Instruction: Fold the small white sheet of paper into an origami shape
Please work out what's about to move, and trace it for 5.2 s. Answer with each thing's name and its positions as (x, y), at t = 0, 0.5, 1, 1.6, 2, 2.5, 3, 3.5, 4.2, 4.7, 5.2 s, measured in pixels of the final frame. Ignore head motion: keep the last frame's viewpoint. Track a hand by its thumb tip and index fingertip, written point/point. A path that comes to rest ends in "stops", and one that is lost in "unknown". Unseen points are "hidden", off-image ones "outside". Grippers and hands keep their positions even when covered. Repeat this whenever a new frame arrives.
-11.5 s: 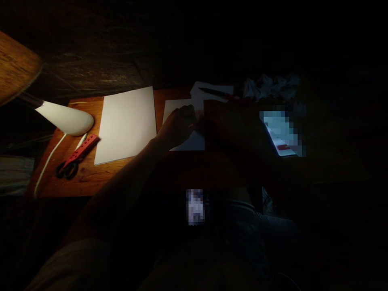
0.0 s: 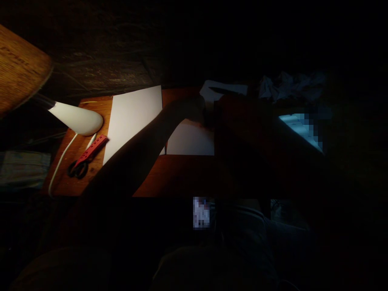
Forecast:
small folded white paper: hidden hidden (206, 122) (207, 121) (201, 121) (201, 116) (199, 115) (205, 112) (207, 115) stops

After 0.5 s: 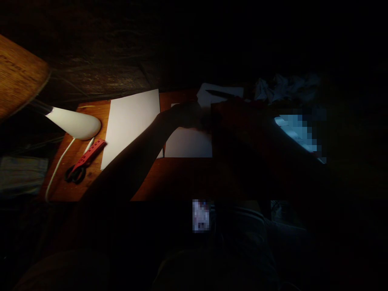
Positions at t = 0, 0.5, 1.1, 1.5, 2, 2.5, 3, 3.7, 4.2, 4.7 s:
small folded white paper: hidden (204, 124) (205, 123) (199, 123) (199, 118) (197, 118) (202, 114) (204, 117) stops

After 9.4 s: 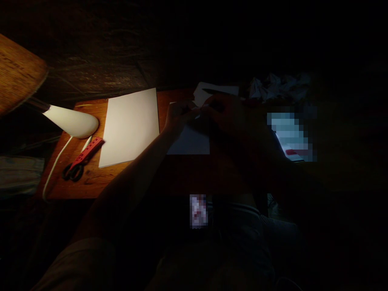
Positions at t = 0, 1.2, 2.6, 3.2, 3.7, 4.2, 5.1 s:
left hand: (204, 109)/(193, 115) (205, 110)/(194, 116) (203, 108)/(196, 112) (199, 108)/(195, 110) (203, 111)/(197, 111) (200, 109)/(194, 111) (196, 101)/(191, 108)

